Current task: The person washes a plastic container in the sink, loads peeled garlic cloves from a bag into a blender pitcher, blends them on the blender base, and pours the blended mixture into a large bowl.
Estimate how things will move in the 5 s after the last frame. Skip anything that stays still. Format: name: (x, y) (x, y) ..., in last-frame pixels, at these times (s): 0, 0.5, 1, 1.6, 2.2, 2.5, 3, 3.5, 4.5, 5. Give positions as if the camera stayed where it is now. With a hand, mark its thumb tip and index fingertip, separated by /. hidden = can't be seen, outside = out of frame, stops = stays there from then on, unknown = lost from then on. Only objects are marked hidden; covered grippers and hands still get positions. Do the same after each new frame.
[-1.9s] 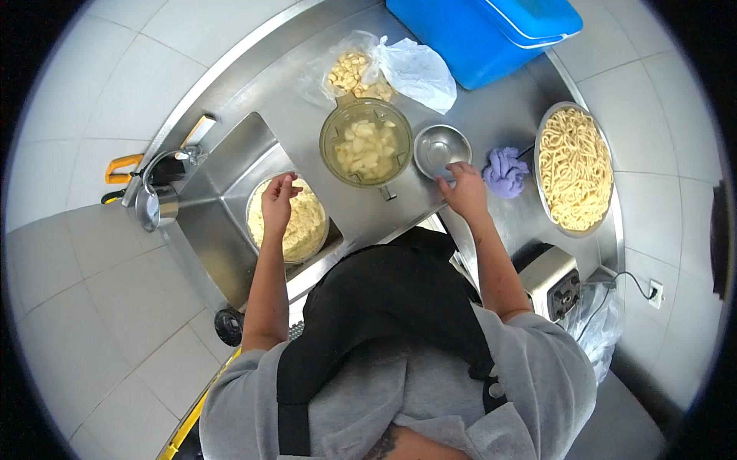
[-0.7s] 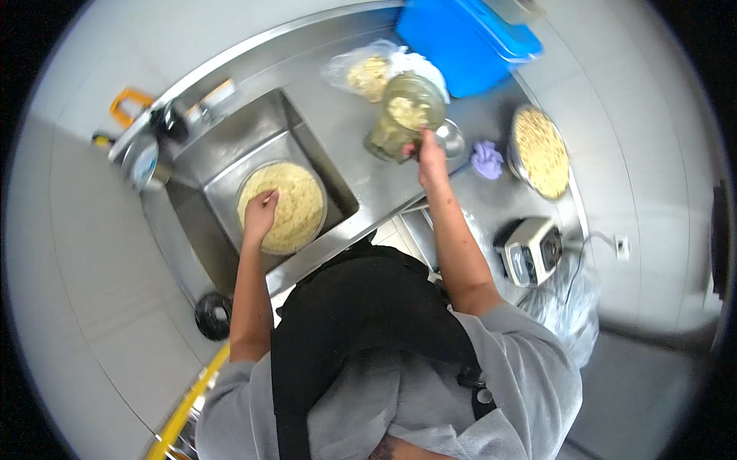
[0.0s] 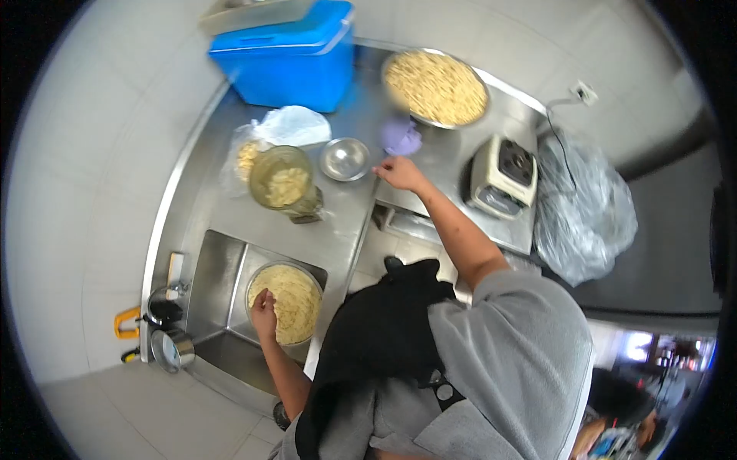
translucent blender pitcher: (287, 184) (287, 184) (287, 184) (287, 184) (287, 184) (287, 184) (287, 184) (287, 184) (293, 205) (289, 201)
black blender lid: (281, 415) (281, 415) (273, 406) (250, 169) (277, 173) (279, 175) (281, 175) (280, 172) (286, 182) (284, 176)
left hand: (270, 293)/(267, 290) (275, 288)/(266, 289) (282, 401)/(277, 405) (225, 168)/(233, 180) (260, 167)/(248, 178) (303, 174)/(268, 141) (301, 189)/(277, 141) (303, 185)/(275, 142) (305, 187)/(284, 146) (288, 140)/(287, 146)
right hand: (374, 170)/(382, 173) (404, 185)/(405, 185) (336, 206)/(339, 200) (262, 168)/(263, 156) (284, 148)/(300, 152) (290, 149)/(302, 164) (287, 146)/(296, 159) (285, 148)/(295, 160) (311, 185)/(308, 214) (305, 184)/(300, 193)

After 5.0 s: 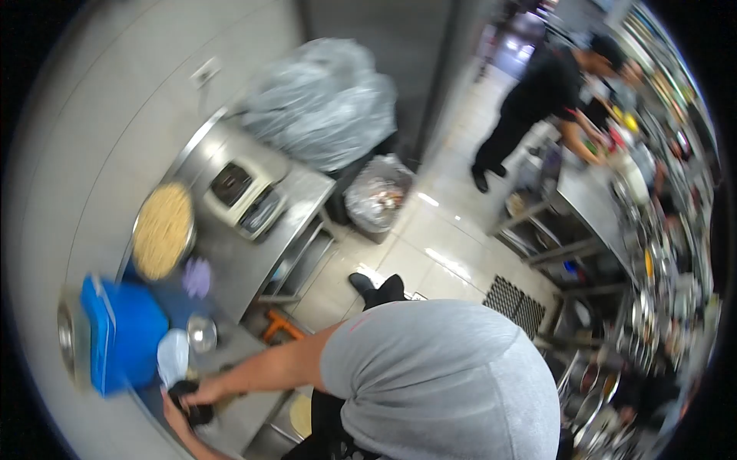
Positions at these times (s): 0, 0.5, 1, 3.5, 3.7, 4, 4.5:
translucent blender pitcher: (214, 402) (221, 402) (222, 401) (218, 384) stops
clear plastic container: hidden hidden (528, 30) hidden (516, 98) (366, 218) outside
right hand: (184, 402)/(200, 400) (187, 405)/(214, 404) (189, 404)/(214, 405) unknown

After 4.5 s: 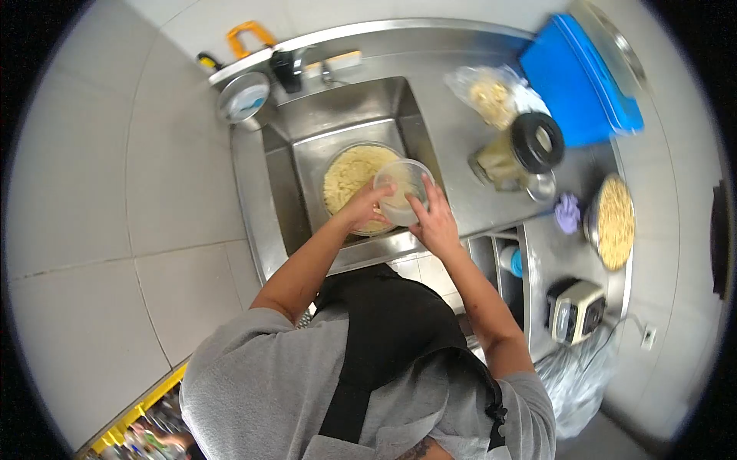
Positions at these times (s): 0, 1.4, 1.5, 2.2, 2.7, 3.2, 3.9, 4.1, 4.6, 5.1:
clear plastic container: (402, 191) (284, 120) (282, 122) (299, 117) (295, 139) (283, 150) (302, 135) (293, 132) (306, 135) (286, 139)
left hand: (383, 176)/(391, 179) (286, 125)/(281, 135) (285, 126)/(286, 133) (292, 121)/(296, 131) (275, 157)/(292, 165) (280, 149)/(277, 162) (277, 144)/(303, 139) (273, 143)/(302, 134) (283, 147)/(304, 157) (290, 137)/(264, 143)
right hand: (415, 224)/(412, 189) (306, 129)/(306, 130) (304, 132)/(303, 133) (312, 138)/(307, 138) (311, 142)/(311, 141) (287, 138)/(291, 142) (311, 156)/(309, 153) (304, 150)/(301, 149) (314, 143)/(315, 144) (297, 127)/(299, 129)

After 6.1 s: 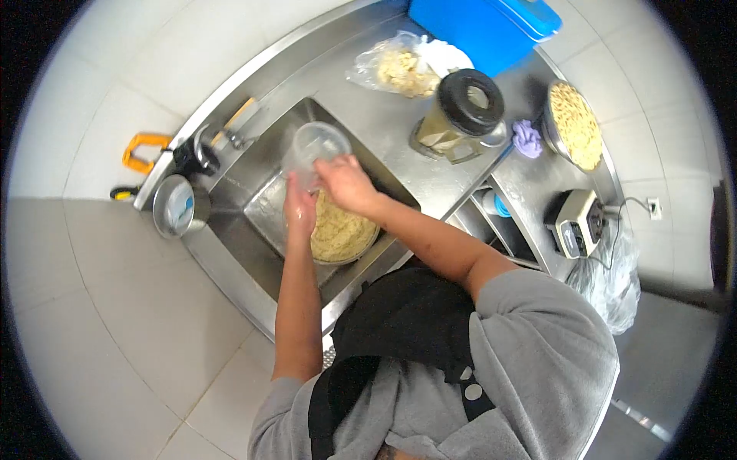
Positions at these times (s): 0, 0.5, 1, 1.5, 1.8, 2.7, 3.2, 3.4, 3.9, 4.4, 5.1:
black blender lid: (471, 101) (471, 101) (471, 101) (471, 101) (471, 101) (474, 101) (394, 49) (343, 69) (352, 79) (342, 80) (342, 80)
clear plastic container: (318, 152) (393, 110) stops
clear plastic bag of garlic: (391, 67) (391, 67) (391, 67) (408, 61) (392, 67) (386, 75) (400, 75) (409, 70) (411, 61) stops
white plastic bag: (444, 58) (444, 58) (459, 56) (483, 66) stops
handful of peeled garlic cloves: hidden hidden hidden hidden hidden hidden (415, 74) (427, 63) (438, 39) (456, 25) (502, 59)
left hand: (291, 176)/(300, 164) (362, 106)/(357, 101) (399, 60)/(398, 55) (425, 34)/(428, 31) (391, 60)/(380, 54) (506, 120)/(496, 98) (433, 46)/(410, 42) (370, 60)/(343, 64) (381, 70)/(355, 63) (388, 36)/(389, 43) (407, 36)/(406, 42)
right hand: (321, 186)/(316, 171) (405, 152)/(402, 135) (470, 66)/(461, 62) (409, 62)/(401, 60) (416, 78)/(404, 71) (406, 72)/(405, 65) (407, 64)/(407, 61) (416, 55)/(418, 55) (428, 31)/(425, 30) (448, 13)/(443, 13) (495, 54)/(486, 48)

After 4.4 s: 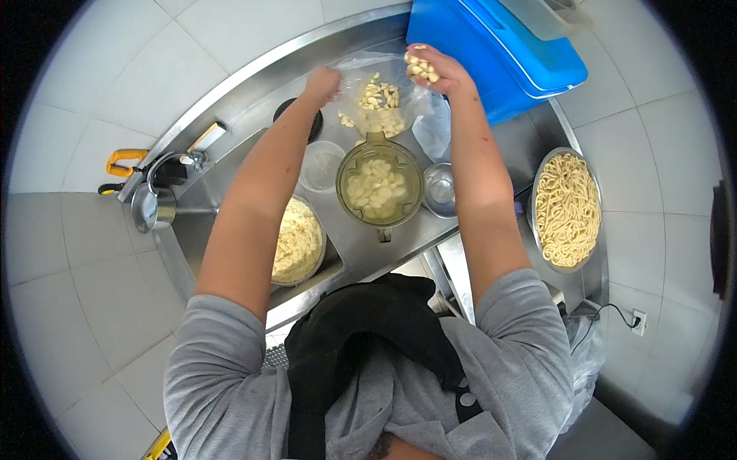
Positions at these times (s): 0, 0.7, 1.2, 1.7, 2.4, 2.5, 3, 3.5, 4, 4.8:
clear plastic bag of garlic: (373, 94) (375, 97) (383, 100) (380, 112) (383, 108) (385, 104) (380, 99) (383, 101) (381, 103) (404, 111)
handful of peeled garlic cloves: (421, 67) (414, 137) hidden hidden hidden hidden hidden hidden hidden hidden
handful of peeled garlic cloves: hidden hidden hidden hidden (401, 126) (401, 119) (423, 130) (367, 188) hidden hidden
left hand: (341, 75)/(342, 83) (357, 78)/(360, 84) (362, 97)/(361, 94) (370, 97)/(379, 82) (368, 97)/(375, 87) (369, 89)/(376, 80) (371, 76)/(375, 69) (364, 79)/(370, 71) (361, 77)/(370, 69) (378, 79)/(386, 75)
right hand: (411, 50)/(409, 49) (401, 130)/(394, 120) (406, 129)/(391, 115) (369, 104)/(362, 98) (377, 102)/(374, 100) (378, 97)/(373, 99) (411, 106)/(406, 101) (377, 182)/(364, 163) (379, 117)/(373, 107) (389, 100)/(387, 104)

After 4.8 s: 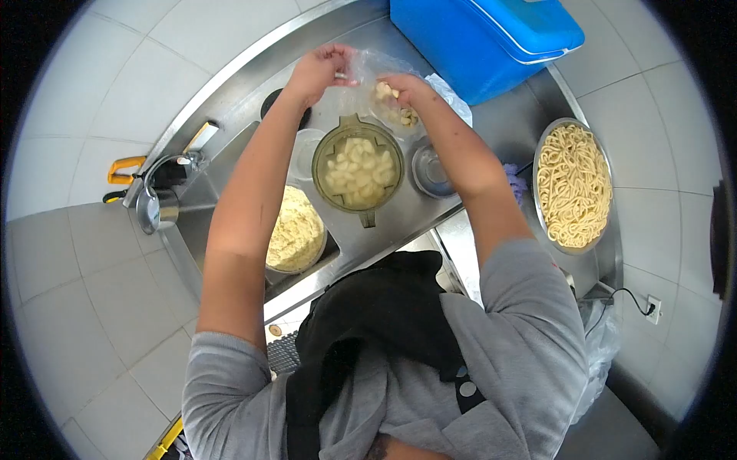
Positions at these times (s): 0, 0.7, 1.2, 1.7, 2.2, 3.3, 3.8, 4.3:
clear plastic bag of garlic: (386, 90) (351, 81) stops
handful of peeled garlic cloves: (387, 91) (427, 79) (333, 171) hidden hidden hidden hidden hidden
left hand: (347, 60)/(357, 55) (334, 40)/(339, 35) (264, 114)/(266, 101) (267, 233)/(272, 226) (246, 239)/(253, 231) (271, 168)/(259, 153) (268, 135)/(268, 114) (252, 224)/(252, 222)
right hand: (372, 81)/(371, 84) (421, 59)/(417, 60) (338, 159)/(347, 139) (315, 188)/(321, 182) (247, 225)/(263, 224) (498, 382)/(498, 383) (469, 376)/(464, 383) (420, 339)/(422, 328)

